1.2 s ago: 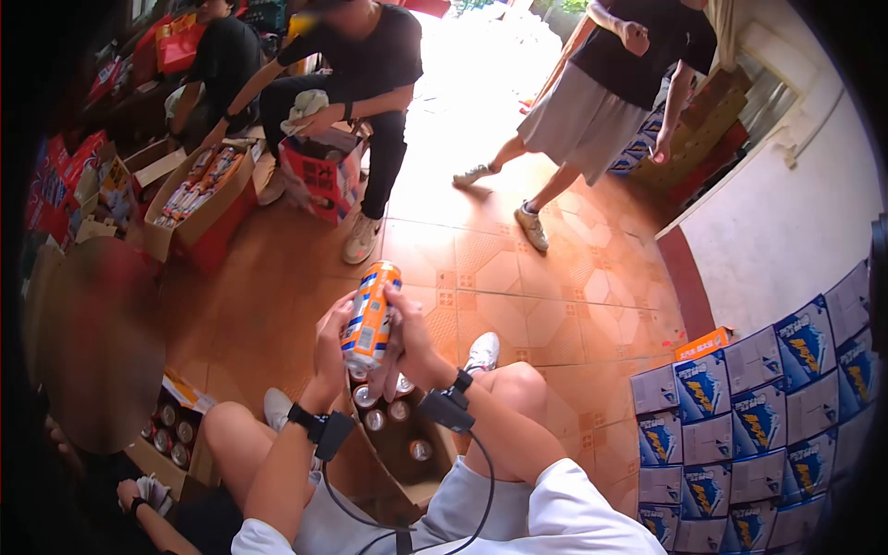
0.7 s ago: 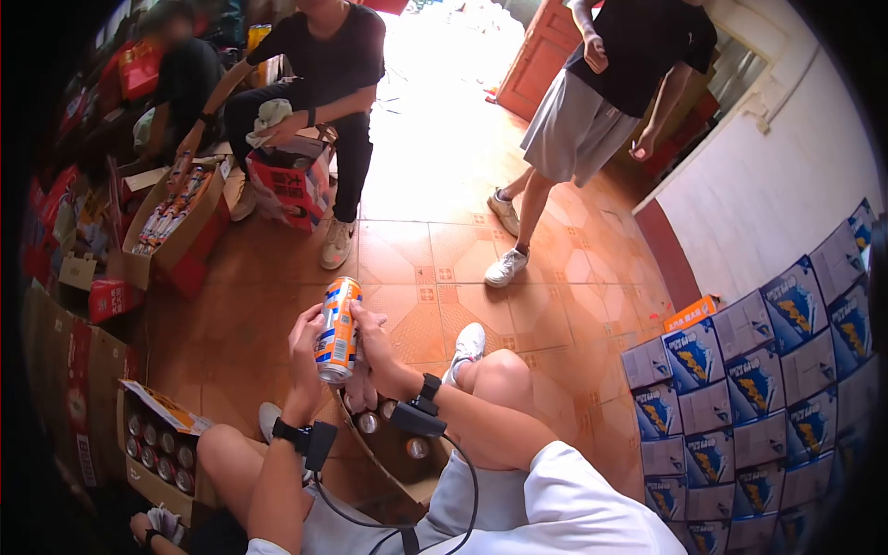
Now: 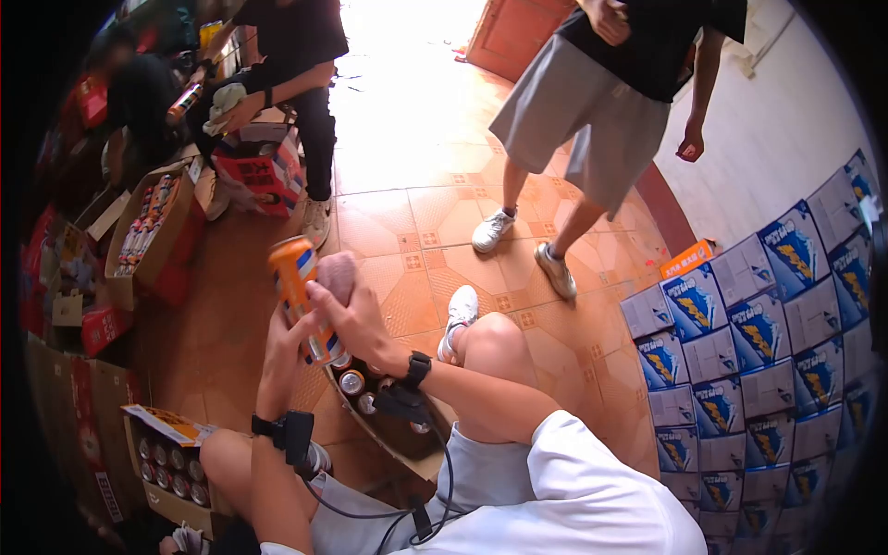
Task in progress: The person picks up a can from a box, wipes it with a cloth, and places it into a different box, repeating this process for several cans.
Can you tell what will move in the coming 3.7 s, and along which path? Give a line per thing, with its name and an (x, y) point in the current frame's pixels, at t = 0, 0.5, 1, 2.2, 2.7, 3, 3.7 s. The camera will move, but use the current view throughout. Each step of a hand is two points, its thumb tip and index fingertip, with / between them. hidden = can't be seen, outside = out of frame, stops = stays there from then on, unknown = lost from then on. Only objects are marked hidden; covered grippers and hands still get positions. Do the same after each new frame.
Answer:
orange, white and blue drink can: (305, 298) (289, 310) (258, 308) (229, 316) (266, 307) (276, 309) (278, 315)
pinkish wiping cloth: (336, 277) (321, 287) (305, 293) (300, 321) (319, 333) (323, 333) (327, 332)
left hand: (312, 310)/(312, 286) (287, 299)/(298, 294) (244, 298)/(259, 289) (228, 352)/(218, 304) (269, 303)/(273, 295) (277, 305)/(289, 306) (268, 303)/(289, 300)
right hand: (316, 287)/(326, 282) (309, 288)/(305, 298) (306, 298)/(300, 300) (310, 335)/(287, 343) (314, 322)/(299, 299) (315, 316)/(295, 309) (311, 333)/(306, 290)

